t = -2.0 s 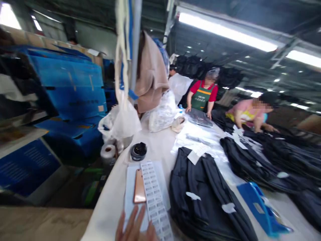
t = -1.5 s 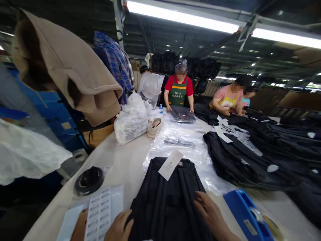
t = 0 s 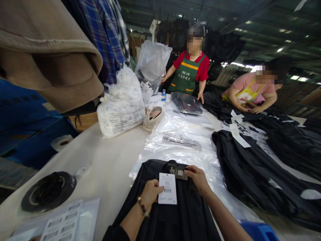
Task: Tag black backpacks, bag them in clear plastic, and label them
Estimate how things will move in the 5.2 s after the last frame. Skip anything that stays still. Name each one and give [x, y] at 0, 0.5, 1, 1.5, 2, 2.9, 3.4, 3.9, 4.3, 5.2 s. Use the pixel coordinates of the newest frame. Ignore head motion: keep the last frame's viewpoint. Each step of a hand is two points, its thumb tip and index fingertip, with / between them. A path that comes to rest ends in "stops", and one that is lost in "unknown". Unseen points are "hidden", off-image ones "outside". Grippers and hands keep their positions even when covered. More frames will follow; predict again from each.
folded white barcode hang tag: [168, 189] [164, 185] [157, 190] [157, 191] [157, 183] [166, 204] [168, 200] [174, 205] [171, 204] [173, 199]
narrow black QR hang tag: [179, 174] [172, 195] [178, 189] [186, 186] [186, 185] [188, 191] [180, 200] hidden hidden hidden
left hand: [165, 188]/[162, 188] [164, 187]/[163, 186] [157, 188]/[162, 185] [157, 189]/[163, 189] [157, 190]/[157, 194] [165, 192]/[160, 203] [166, 201]/[168, 206] [176, 216]/[175, 218] [171, 213]/[174, 214] [168, 191]/[174, 184]
right hand: [184, 170]/[185, 170] [175, 200]/[179, 205] [186, 196]/[185, 198] [195, 189]/[195, 188] [195, 189]/[195, 188] [197, 198]/[196, 200] [189, 218]/[187, 214] [178, 228]/[176, 213] [178, 219]/[175, 209] [176, 213]/[175, 200]

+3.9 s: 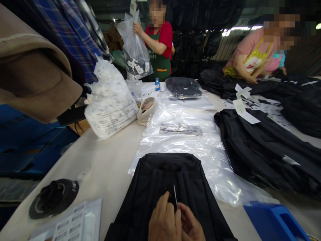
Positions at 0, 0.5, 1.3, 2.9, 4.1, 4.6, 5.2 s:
black backpack: [170, 214] [170, 214] [170, 214] [170, 214] [170, 214] [170, 214] [168, 188]
folded white barcode hang tag: [172, 199] [168, 197] [172, 191] [182, 177] stops
left hand: [173, 210]/[173, 211] [168, 208]/[172, 207] [165, 184]/[172, 176] [179, 158]/[174, 152] [179, 158]/[175, 152] [179, 158]/[175, 150] [181, 163]/[173, 155]
right hand: [175, 222]/[175, 206] [175, 213]/[173, 202] [177, 204]/[175, 192] unknown

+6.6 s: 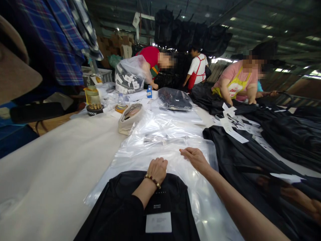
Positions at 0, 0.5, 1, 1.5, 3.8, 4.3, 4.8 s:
clear plastic packaging bag: [163, 149] [166, 150] [167, 150] [164, 149] [157, 151] [158, 152] [154, 161]
left hand: [165, 166]/[166, 168] [162, 158]/[163, 161] [162, 161]/[160, 154] [146, 155]/[151, 148] unknown
right hand: [180, 150]/[181, 158] [194, 162]/[187, 159] [183, 178]/[186, 162] [195, 175]/[189, 167] [190, 182]/[190, 201] [199, 197]/[199, 222] [208, 228]/outside

